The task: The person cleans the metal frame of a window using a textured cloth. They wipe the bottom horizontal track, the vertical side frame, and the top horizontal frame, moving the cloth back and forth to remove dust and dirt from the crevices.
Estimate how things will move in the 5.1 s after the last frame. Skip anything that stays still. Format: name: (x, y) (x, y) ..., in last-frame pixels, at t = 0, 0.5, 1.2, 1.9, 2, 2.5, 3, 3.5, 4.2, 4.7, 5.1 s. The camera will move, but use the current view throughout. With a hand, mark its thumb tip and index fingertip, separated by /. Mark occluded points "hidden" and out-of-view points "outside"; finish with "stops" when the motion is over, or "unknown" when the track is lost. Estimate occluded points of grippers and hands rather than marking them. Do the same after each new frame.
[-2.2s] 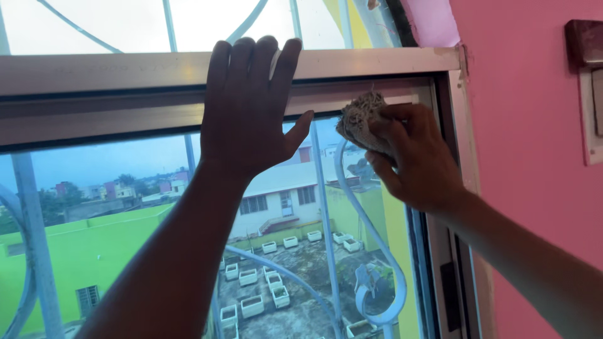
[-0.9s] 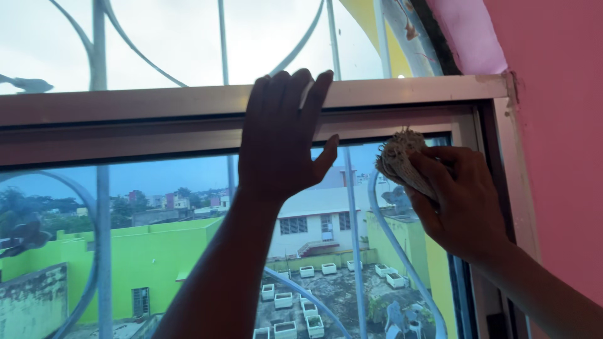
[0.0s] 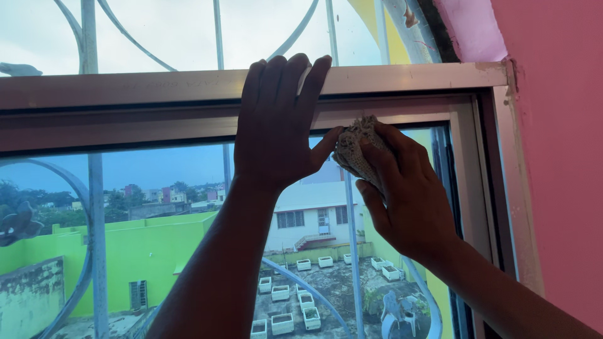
beige textured cloth: (357, 151) (365, 147) (358, 153) (413, 143) (410, 144) (402, 142) (395, 140) (380, 142) (413, 137) (408, 154) (392, 140)
left hand: (343, 127)/(320, 58) (329, 125)/(322, 55) (323, 129)/(306, 58) (325, 127)/(308, 57) (324, 127)/(306, 59) (326, 130)/(305, 63) (324, 131)/(304, 64) (326, 130)/(305, 65) (334, 129)/(308, 60) stops
right hand: (360, 186)/(367, 146) (368, 184)/(374, 149) (356, 183)/(371, 148) (409, 168)/(422, 123) (402, 169)/(420, 123) (397, 163)/(414, 124) (387, 162)/(406, 124) (375, 167)/(390, 128) (406, 160)/(424, 127) (403, 176)/(419, 142) (387, 161)/(404, 123)

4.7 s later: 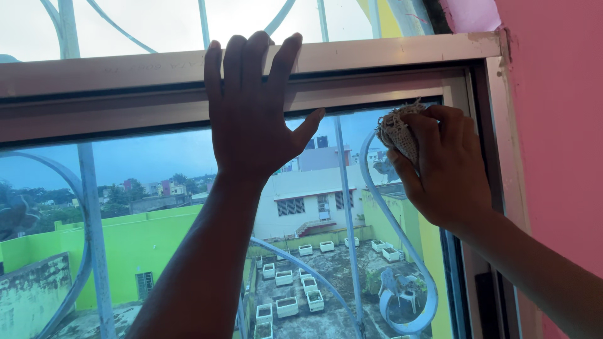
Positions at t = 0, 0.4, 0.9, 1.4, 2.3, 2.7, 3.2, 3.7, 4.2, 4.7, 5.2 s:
beige textured cloth: (399, 132) (382, 118) (378, 125) (397, 118) (371, 121) (356, 130) (356, 124) (358, 124) (345, 134) (348, 130) (355, 128)
right hand: (395, 154)/(410, 119) (378, 140)/(395, 101) (384, 156)/(385, 111) (393, 146)/(410, 109) (368, 153)/(382, 114) (360, 158)/(369, 119) (357, 156)/(367, 119) (358, 153)/(370, 116) (352, 161)/(359, 123) (355, 158)/(363, 122) (359, 157)/(367, 120)

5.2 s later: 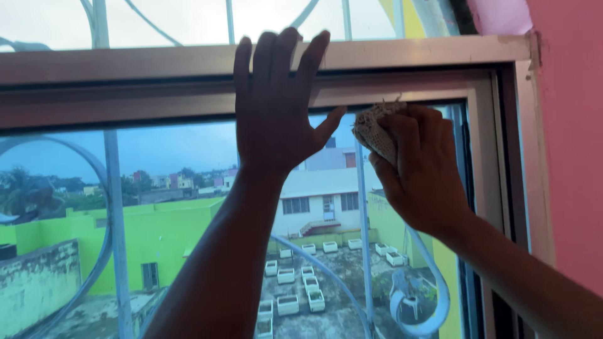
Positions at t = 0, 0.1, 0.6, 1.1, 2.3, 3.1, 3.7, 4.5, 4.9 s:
beige textured cloth: (376, 129) (380, 130) (383, 123) (377, 127) (363, 129) (360, 129) (368, 126) (380, 122) (358, 140)
right hand: (377, 158)/(389, 122) (383, 156)/(395, 121) (383, 152)/(396, 117) (378, 153)/(390, 119) (357, 158)/(376, 119) (354, 157)/(372, 119) (365, 149)/(379, 115) (378, 149)/(390, 114) (365, 165)/(372, 129)

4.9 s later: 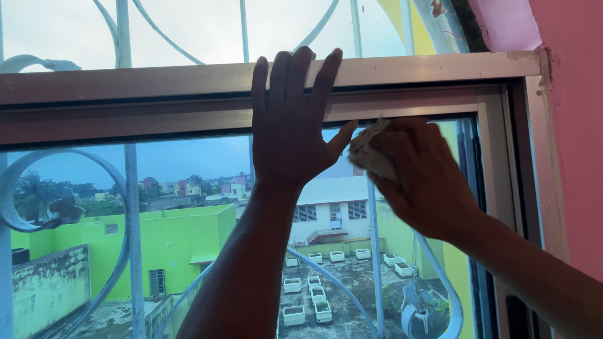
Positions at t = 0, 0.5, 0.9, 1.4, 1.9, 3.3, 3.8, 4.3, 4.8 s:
beige textured cloth: (371, 151) (377, 144) (370, 152) (388, 142) (373, 152) (374, 151) (378, 146) (380, 141) (377, 142)
right hand: (378, 175)/(385, 140) (381, 168)/(393, 135) (371, 176)/(382, 141) (394, 166)/(402, 132) (372, 172)/(385, 141) (380, 172)/(389, 139) (378, 169)/(391, 135) (383, 161)/(398, 132) (380, 161)/(395, 126)

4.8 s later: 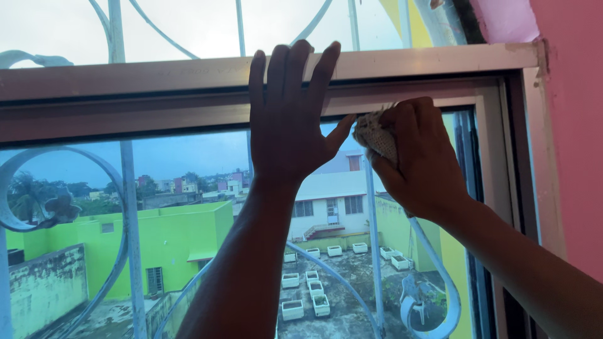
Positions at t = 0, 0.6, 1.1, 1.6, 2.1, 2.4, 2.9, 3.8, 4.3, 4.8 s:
beige textured cloth: (375, 136) (376, 135) (371, 134) (363, 133) (364, 134) (364, 135) (360, 136) (350, 133) (331, 138) (334, 140)
left hand: (355, 113)/(330, 42) (356, 114)/(329, 43) (355, 117)/(329, 44) (356, 116)/(329, 44) (352, 117)/(329, 43) (352, 113)/(319, 41) (322, 124)/(300, 43) (298, 130)/(266, 53) (299, 128)/(264, 56) (301, 121)/(260, 49)
right hand: (378, 155)/(393, 120) (379, 157)/(390, 121) (370, 155)/(383, 120) (367, 155)/(377, 120) (366, 159)/(379, 122) (365, 158)/(381, 121) (347, 149)/(371, 123) (338, 144)/(361, 119) (322, 148)/(345, 124) (333, 159)/(346, 125)

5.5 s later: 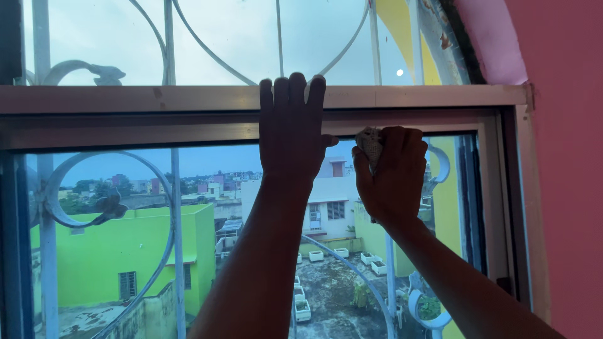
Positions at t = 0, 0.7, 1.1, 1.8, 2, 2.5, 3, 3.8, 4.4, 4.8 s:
beige textured cloth: (369, 146) (365, 151) (396, 143) (370, 140) (335, 168) (323, 175) (318, 182) (312, 193) (373, 157) (331, 167)
left hand: (338, 142)/(314, 79) (323, 130)/(314, 85) (333, 123)/(317, 88) (335, 112)/(316, 88) (337, 116)/(318, 87) (334, 117)/(317, 88) (329, 111)/(316, 89) (325, 126)/(315, 86) (320, 126)/(315, 85) (319, 124)/(316, 83)
right hand: (358, 155)/(385, 139) (358, 162)/(379, 141) (385, 149)/(420, 142) (356, 151)/(383, 137) (324, 170)/(342, 141) (309, 177)/(321, 148) (357, 150)/(384, 146) (302, 205)/(307, 184) (361, 161)/(385, 156) (324, 180)/(335, 163)

